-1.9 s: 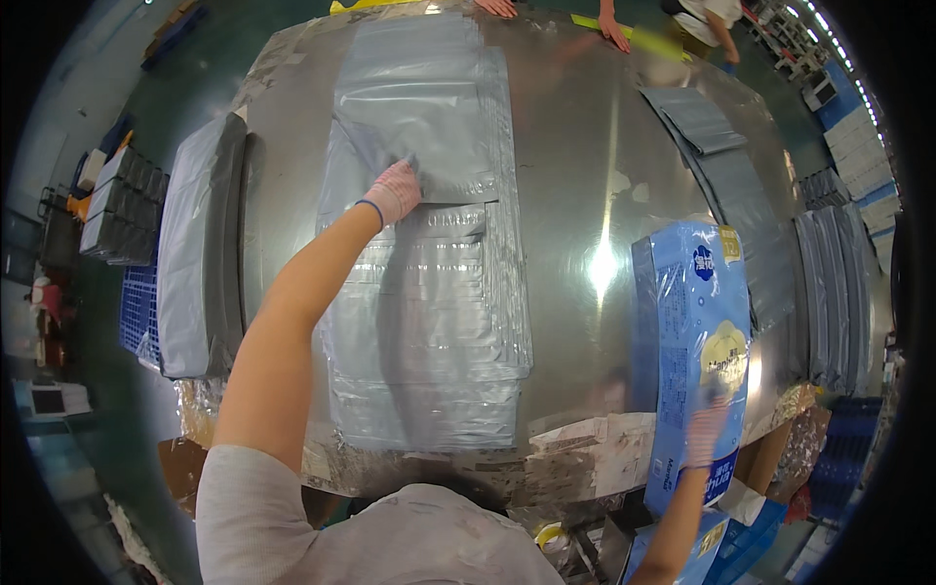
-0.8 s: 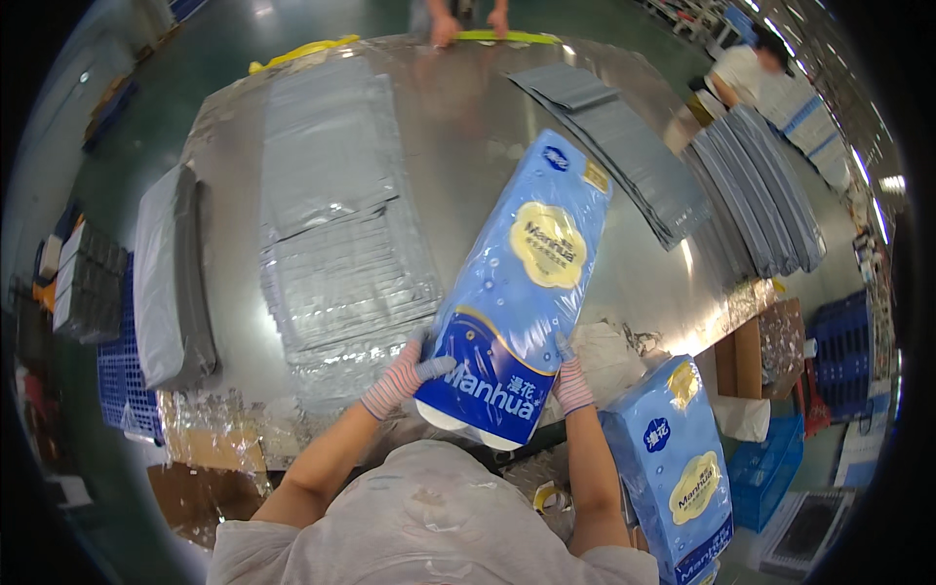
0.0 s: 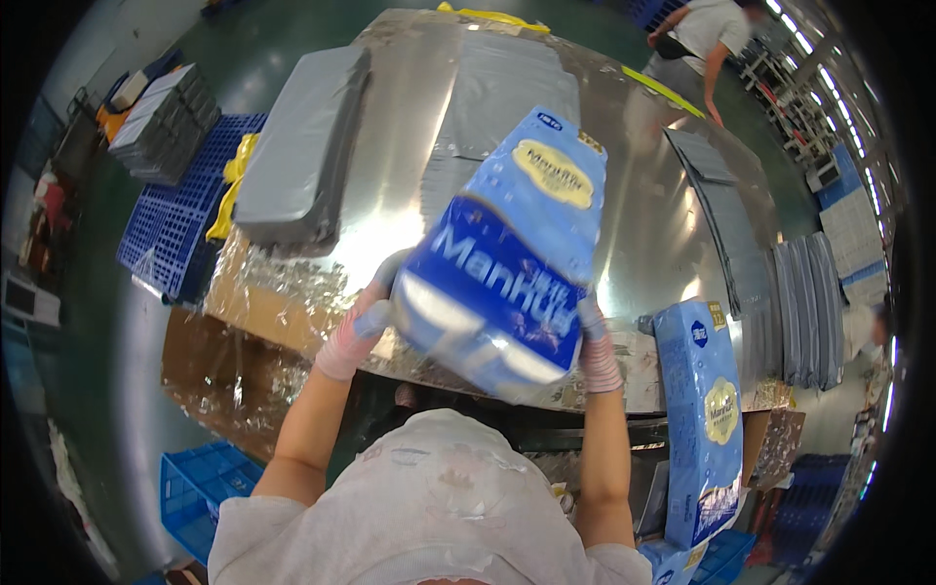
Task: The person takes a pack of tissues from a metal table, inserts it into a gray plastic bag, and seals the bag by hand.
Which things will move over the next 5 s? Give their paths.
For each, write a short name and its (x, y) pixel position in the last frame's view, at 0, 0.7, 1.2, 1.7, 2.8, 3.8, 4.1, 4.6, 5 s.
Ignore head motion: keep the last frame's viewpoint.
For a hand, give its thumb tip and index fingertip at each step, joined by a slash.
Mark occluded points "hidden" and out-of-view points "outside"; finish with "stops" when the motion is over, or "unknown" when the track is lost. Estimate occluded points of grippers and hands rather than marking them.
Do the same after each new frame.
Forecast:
blue Manhua tissue pack: (512, 249) (484, 263) (476, 279) (479, 242) (503, 229) (503, 229) hidden hidden hidden
gray plastic mailer bag: (500, 95) (500, 95) (500, 95) (510, 104) (517, 100) (493, 231) (482, 251) (478, 237) (469, 273)
left hand: (398, 312)/(414, 251) (383, 339)/(396, 318) (408, 312)/(415, 320) (430, 198)/(430, 197) (452, 137)/(446, 128) (387, 371)/(385, 369) (390, 402)/(391, 400) (373, 364)/(372, 365) (447, 403)/(445, 390)
right hand: (585, 303)/(572, 274) (574, 317)/(563, 302) (536, 295)/(534, 283) (553, 161)/(553, 158) (565, 150)/(567, 150) (527, 399)/(527, 397) (506, 432)/(506, 432) (482, 401)/(483, 398) (495, 415)/(489, 406)

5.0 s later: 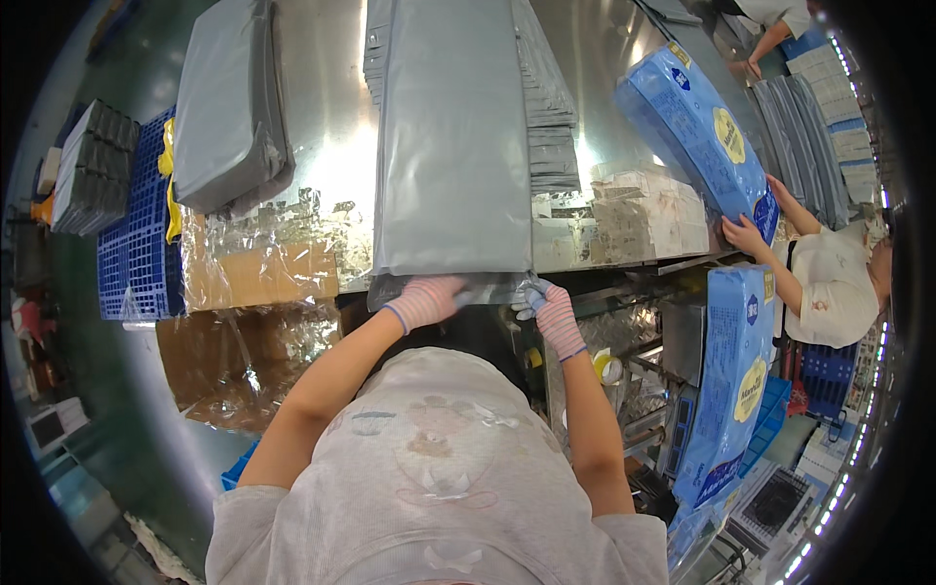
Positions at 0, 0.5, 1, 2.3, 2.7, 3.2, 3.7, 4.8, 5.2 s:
gray plastic mailer bag: (453, 146) (448, 155) (454, 159) (459, 124) (455, 105) (461, 106) (443, 67) (231, 107) (204, 35)
left hand: (474, 297)/(467, 283) (470, 314)/(470, 308) (260, 376)/(247, 371) (304, 295)/(302, 299) (362, 236)/(380, 244) (386, 161)/(392, 164) (333, 90)/(351, 73) (205, 215)/(220, 206) (185, 124)/(201, 113)
right hand: (527, 295)/(518, 287) (522, 296)/(512, 288) (537, 276)/(548, 252) (550, 206)/(540, 217) (536, 201)/(536, 207) (537, 154)/(536, 174) (527, 104)/(520, 97) (313, 195)/(329, 187) (404, 191)/(408, 195)

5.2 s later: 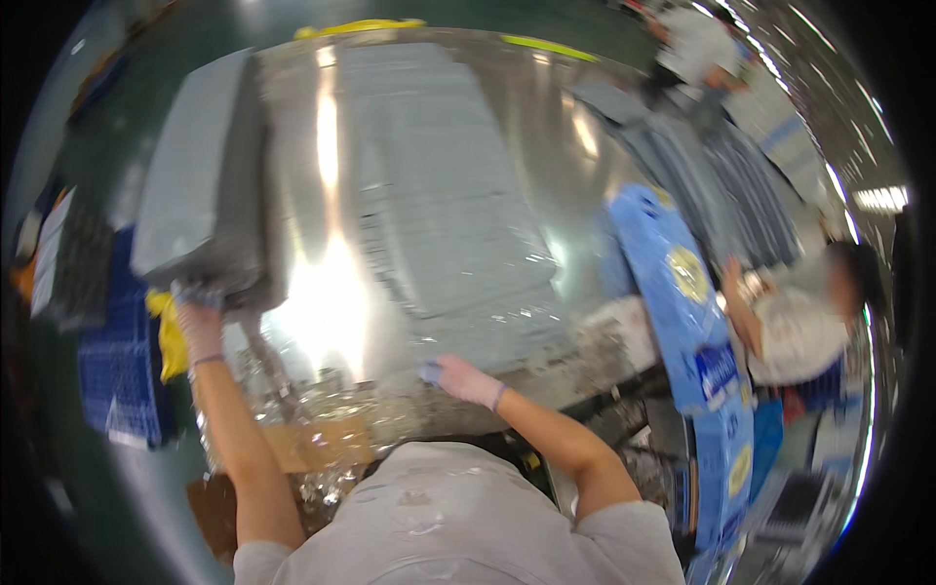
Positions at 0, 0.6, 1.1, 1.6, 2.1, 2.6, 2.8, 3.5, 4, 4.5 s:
blue Manhua tissue pack: (673, 292) (681, 292) (641, 287) (618, 292) (523, 305) (474, 326) (472, 339) (469, 361) (445, 350) (441, 325)
left hand: (192, 282)/(207, 271) (502, 369)/(506, 377) (572, 347)/(567, 334) (574, 306)/(553, 302) (461, 380)/(452, 368) (418, 467)/(422, 447) (447, 491)/(448, 474) (394, 484)/(393, 474) (409, 412)/(389, 401) (408, 337)/(383, 314)
right hand: (425, 372)/(424, 370) (715, 319)/(723, 327) (667, 315)/(649, 318) (639, 321)/(613, 319) (547, 340)/(541, 328) (534, 453)/(530, 437) (524, 469)/(517, 455) (545, 443)/(540, 438) (502, 342)/(501, 326) (485, 196)/(485, 195)

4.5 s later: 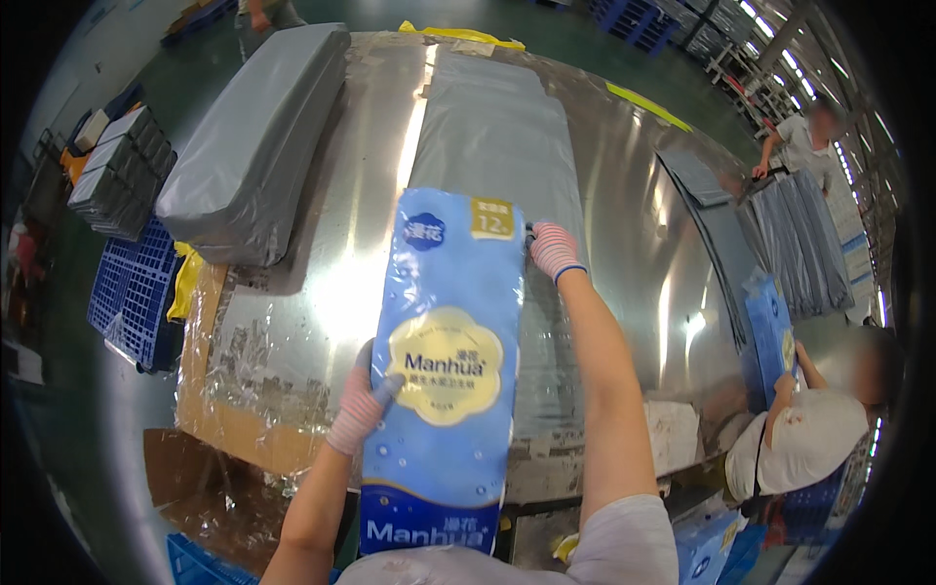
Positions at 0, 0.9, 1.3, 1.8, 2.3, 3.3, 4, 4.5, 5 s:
blue Manhua tissue pack: (445, 373) (469, 347) (469, 347) hidden hidden hidden hidden hidden hidden
gray plastic mailer bag: (494, 154) (490, 166) (474, 204) (476, 353) (472, 362) (466, 394) (470, 354) (481, 382) (483, 339)
left hand: (404, 376)/(387, 341) (417, 215)/(409, 208) (407, 307)/(401, 299) (402, 515)/(405, 505) (373, 494)/(370, 489) (472, 533)/(473, 526) (214, 517)/(202, 502) (440, 466)/(444, 415) (362, 469)/(375, 471)
right hand: (536, 241)/(536, 240) (547, 228)/(547, 221) (536, 318)/(536, 314) (496, 530)/(493, 522) (518, 508)/(515, 508) (507, 512)/(501, 498) (519, 479)/(522, 483) (514, 493)/(507, 491) (547, 440)/(536, 446)

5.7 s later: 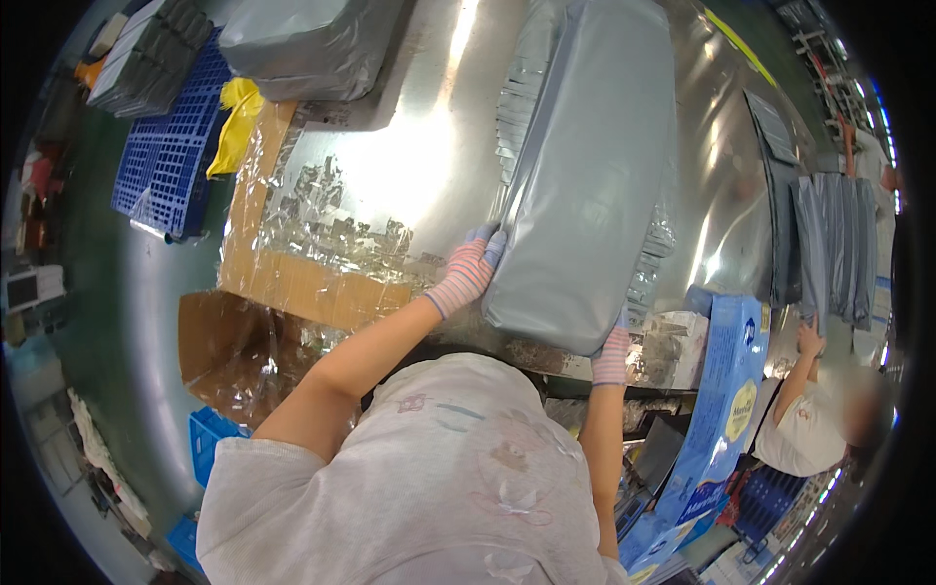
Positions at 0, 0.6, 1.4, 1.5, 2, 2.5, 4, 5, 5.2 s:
blue Manhua tissue pack: hidden hidden hidden hidden (669, 520) (669, 520) (661, 211) (627, 298) (617, 322)
gray plastic mailer bag: (585, 183) (597, 157) outside outside outside stops
gray plastic mailer bag: hidden hidden (602, 38) (602, 38) (602, 38) (605, 42) (589, 82) stops
left hand: (499, 238)/(494, 226) (510, 218)/(514, 175) outside outside (581, 122)/(581, 100) (602, 116)/(599, 115) (603, 322)/(594, 301) (496, 343)/(498, 342) (501, 395)/(503, 392)
right hand: (618, 319)/(608, 309) (662, 280)/(646, 259) (283, 21)/outside (281, 68)/(332, 22) (500, 289)/(491, 290) (686, 434)/(707, 426) (703, 271)/(712, 263) (560, 391)/(559, 385) (571, 417)/(563, 410)

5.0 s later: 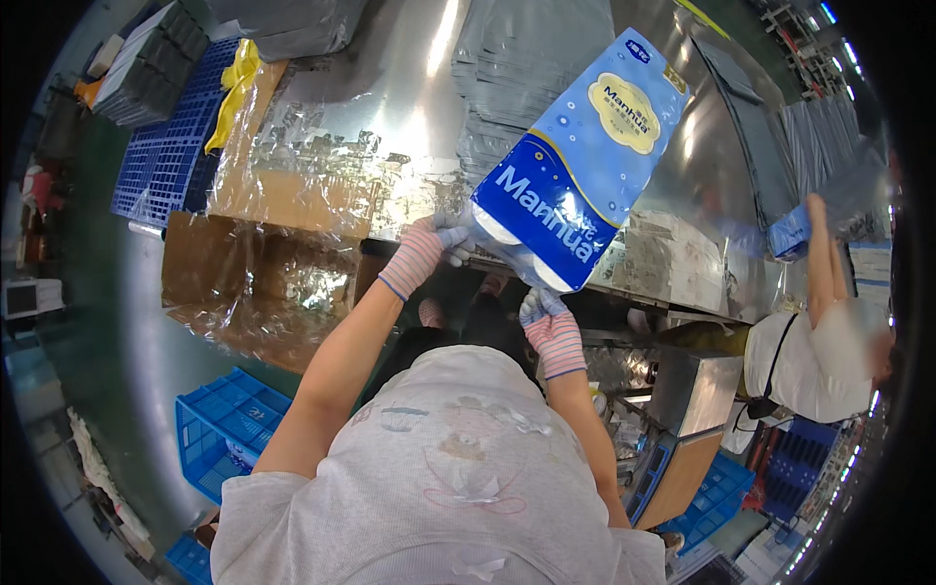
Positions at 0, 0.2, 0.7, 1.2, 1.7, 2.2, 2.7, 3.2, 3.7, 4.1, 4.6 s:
blue Manhua tissue pack: (585, 161) (582, 189) (561, 182) (560, 122) (567, 113) (567, 113) hidden hidden hidden hidden hidden
gray plastic mailer bag: (529, 51) (529, 51) (529, 51) (557, 3) outside (549, 25) (507, 154) (519, 131) (522, 140) (525, 140) (529, 150)
left hand: (463, 230)/(467, 232) (472, 276)/(475, 277) (493, 179)/(481, 166) (473, 90)/(470, 86) (493, 8)/(484, 4) (472, 78)/(465, 73) (441, 322)/(434, 322) (423, 257)/(424, 255) (525, 261)/(520, 242) (565, 291)/(566, 281) (194, 306)/(178, 306)
right hand: (543, 292)/(541, 289) (560, 320)/(550, 315) (615, 206)/(606, 204) (598, 66)/(597, 66) (613, 52)/(613, 50) (598, 102)/(595, 101) (571, 343)/(566, 340) (558, 288)/(549, 288) (558, 292)/(555, 284) (564, 289)/(560, 281) (580, 293)/(598, 266)

